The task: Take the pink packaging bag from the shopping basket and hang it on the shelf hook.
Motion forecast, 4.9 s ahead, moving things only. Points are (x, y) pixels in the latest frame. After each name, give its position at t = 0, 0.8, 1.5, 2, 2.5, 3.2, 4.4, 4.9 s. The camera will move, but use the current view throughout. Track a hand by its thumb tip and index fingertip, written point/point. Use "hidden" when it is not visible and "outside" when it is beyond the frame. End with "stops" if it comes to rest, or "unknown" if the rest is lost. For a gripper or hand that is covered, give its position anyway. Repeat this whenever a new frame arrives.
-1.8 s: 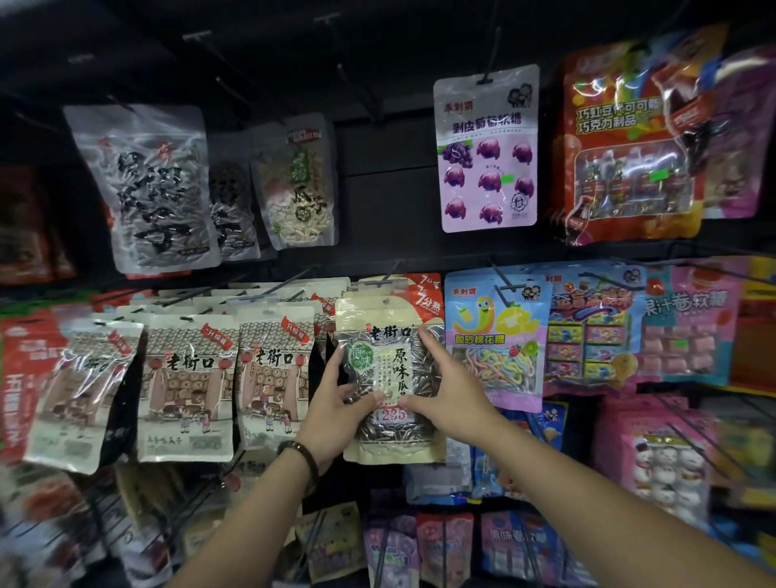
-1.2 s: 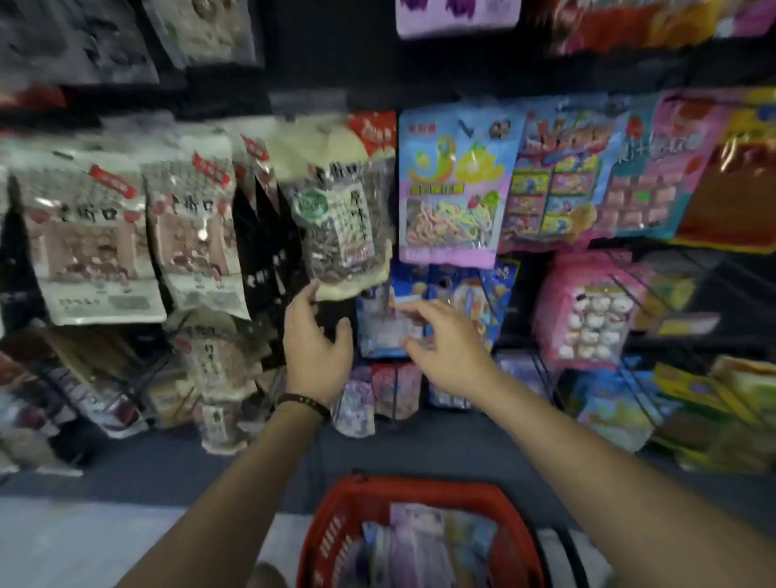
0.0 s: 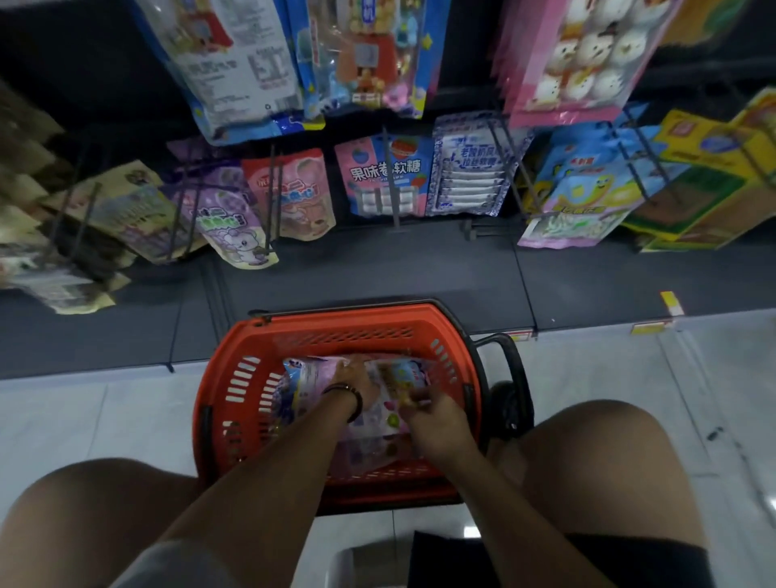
pink and blue marshmallow bag: (370, 394) (402, 367) (202, 241) hidden hidden hidden outside outside
left hand: (372, 384)/(360, 358) (377, 451)/(386, 415) (93, 177)/(102, 212) unknown
right hand: (405, 407)/(408, 402) (418, 358)/(409, 358) (316, 176)/(298, 206) unknown

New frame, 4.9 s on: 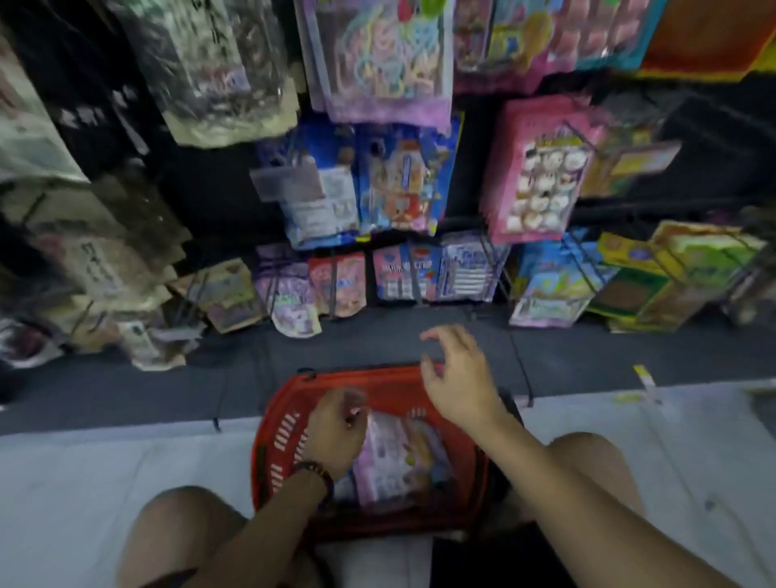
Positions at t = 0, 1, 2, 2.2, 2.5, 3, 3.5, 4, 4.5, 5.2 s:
pink and blue marshmallow bag: (398, 458) (402, 442) (411, 379) (411, 371) (402, 318) (389, 241) (383, 180) (390, 51) (388, 63) (395, 68)
left hand: (360, 406)/(363, 402) (393, 443)/(385, 448) (370, 438)/(325, 409) (354, 395)/(351, 373) (335, 329)/(338, 318) (393, 247)/(367, 196) (359, 174)/(227, 18) (355, 42)/outside (353, 46)/outside (354, 40)/outside
right hand: (426, 357)/(424, 340) (425, 451)/(425, 456) (461, 352)/(441, 356) (449, 315)/(431, 329) (449, 300)/(438, 301) (381, 234)/(367, 201) (424, 161)/(452, 22) (442, 14)/outside (429, 26)/outside outside

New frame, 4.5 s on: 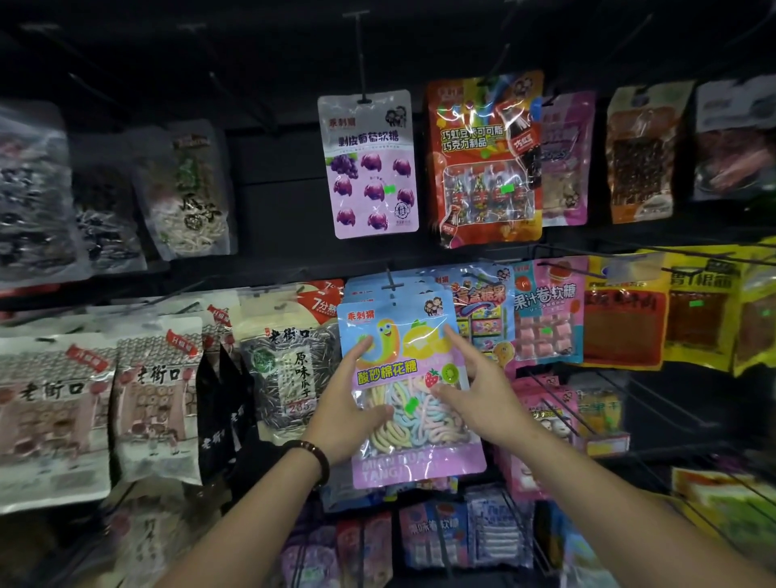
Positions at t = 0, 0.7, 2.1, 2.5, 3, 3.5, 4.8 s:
pink and blue marshmallow bag: (409, 388) (413, 387) (389, 291) stops
left hand: (391, 408)/(374, 335) (392, 407)/(374, 336) outside outside outside outside outside
right hand: (434, 391)/(446, 325) (435, 382)/(446, 320) outside outside outside outside outside/(479, 582)

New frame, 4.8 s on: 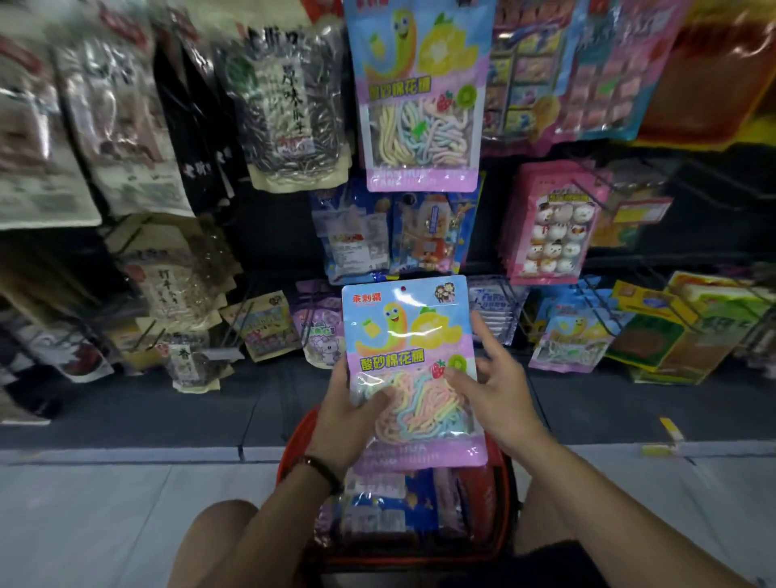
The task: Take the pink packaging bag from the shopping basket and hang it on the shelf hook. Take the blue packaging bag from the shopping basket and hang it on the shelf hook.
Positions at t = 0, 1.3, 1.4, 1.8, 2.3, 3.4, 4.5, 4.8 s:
pink and blue marshmallow bag: (412, 372) (430, 121) (430, 123) (418, 101) stops
blue candy machine bag: (388, 503) (388, 503) (388, 503) (388, 503) (388, 503) (389, 460) (434, 443) (433, 433)
left hand: (389, 391)/(375, 354) (400, 120)/(397, 10) (399, 122)/(395, 17) (402, 120)/(386, 23) (386, 271)/(392, 234) (360, 471)/(344, 478) (429, 516)/(422, 477) (400, 463)/(354, 436)
right hand: (452, 372)/(476, 315) (453, 92)/(478, 0) (455, 94)/(477, 4) (452, 104)/(469, 14) (474, 269)/(477, 241) (433, 488)/(430, 495) (453, 454)/(451, 443) (450, 450)/(449, 436)

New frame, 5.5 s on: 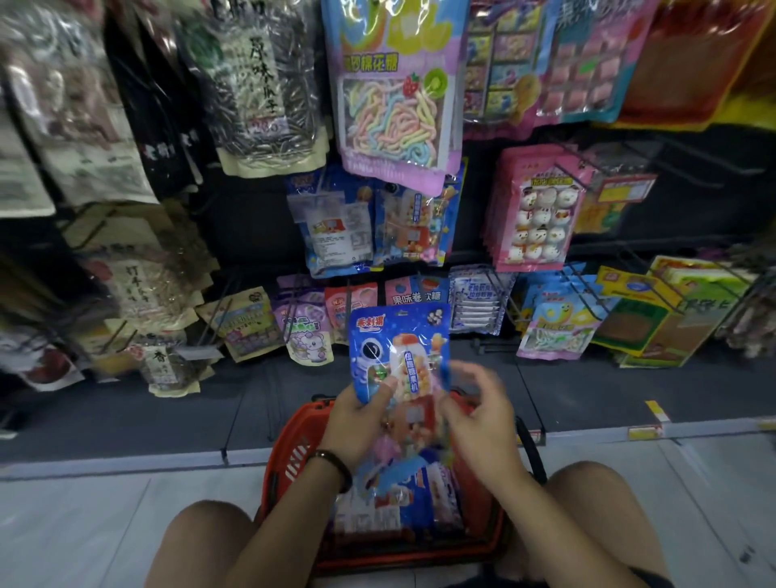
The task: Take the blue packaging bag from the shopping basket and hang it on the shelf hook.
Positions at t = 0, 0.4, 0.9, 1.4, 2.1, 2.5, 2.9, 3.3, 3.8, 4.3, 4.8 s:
blue candy machine bag: (403, 394) (417, 368) (449, 274) (454, 252) (440, 226) (430, 227) stops
blue candy machine bag: (388, 512) (388, 512) (388, 512) (388, 512) (388, 512) (388, 512) (388, 512) (373, 486) (371, 478) (410, 451) (411, 424)
left hand: (390, 378)/(397, 376) (399, 358)/(386, 339) (424, 291)/(404, 262) (421, 273)/(409, 255) (416, 241)/(407, 237) (389, 265)/(376, 256) (379, 415)/(382, 413) (349, 454)/(349, 456) (358, 462)/(358, 459) (381, 456)/(370, 420) (394, 421)/(388, 406)
right hand: (436, 391)/(444, 365) (445, 368)/(473, 311) (473, 289)/(501, 240) (472, 265)/(498, 222) (456, 236)/(477, 212) (465, 288)/(475, 270) (430, 413)/(425, 412) (419, 503)/(425, 506) (405, 500)/(404, 500) (436, 431)/(424, 430) (444, 413)/(438, 403)

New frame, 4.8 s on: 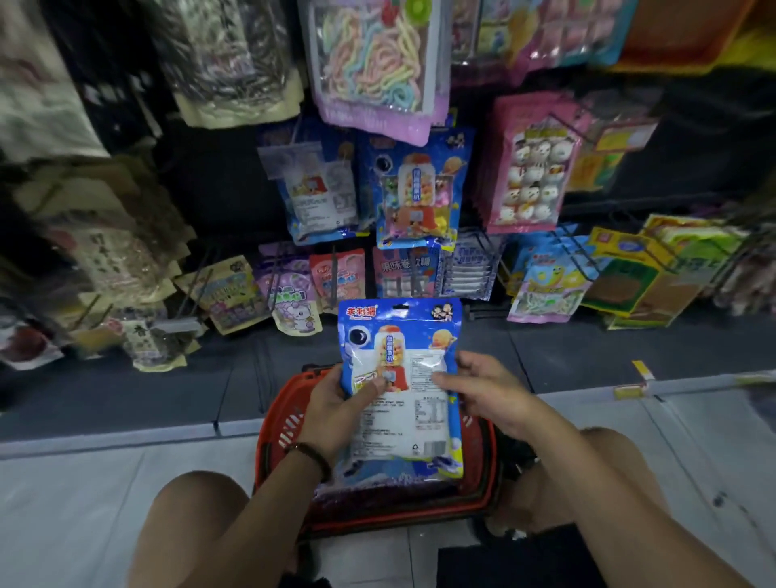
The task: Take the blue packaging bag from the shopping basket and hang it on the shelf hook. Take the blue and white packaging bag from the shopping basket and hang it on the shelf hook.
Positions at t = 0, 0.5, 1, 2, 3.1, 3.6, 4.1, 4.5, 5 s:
blue candy machine bag: (400, 388) (403, 348) (375, 344) (416, 260) (417, 208) stops
blue and white patterned bag: (373, 447) (373, 447) (373, 447) (373, 447) (373, 447) (373, 447) (369, 441) (368, 443) (375, 427)
left hand: (382, 386)/(376, 372) (376, 357)/(361, 348) (360, 355)/(360, 344) (390, 277)/(388, 268) (398, 221)/(390, 213) (362, 305)/(360, 296) (354, 436)/(359, 438) (356, 429)/(354, 428) (354, 434)/(344, 418)
right hand: (433, 377)/(427, 366) (418, 343)/(424, 329) (417, 333)/(431, 305) (453, 265)/(453, 250) (451, 208)/(456, 217) (455, 298)/(457, 293) (403, 455)/(414, 470) (388, 462)/(397, 469) (407, 428)/(400, 420)

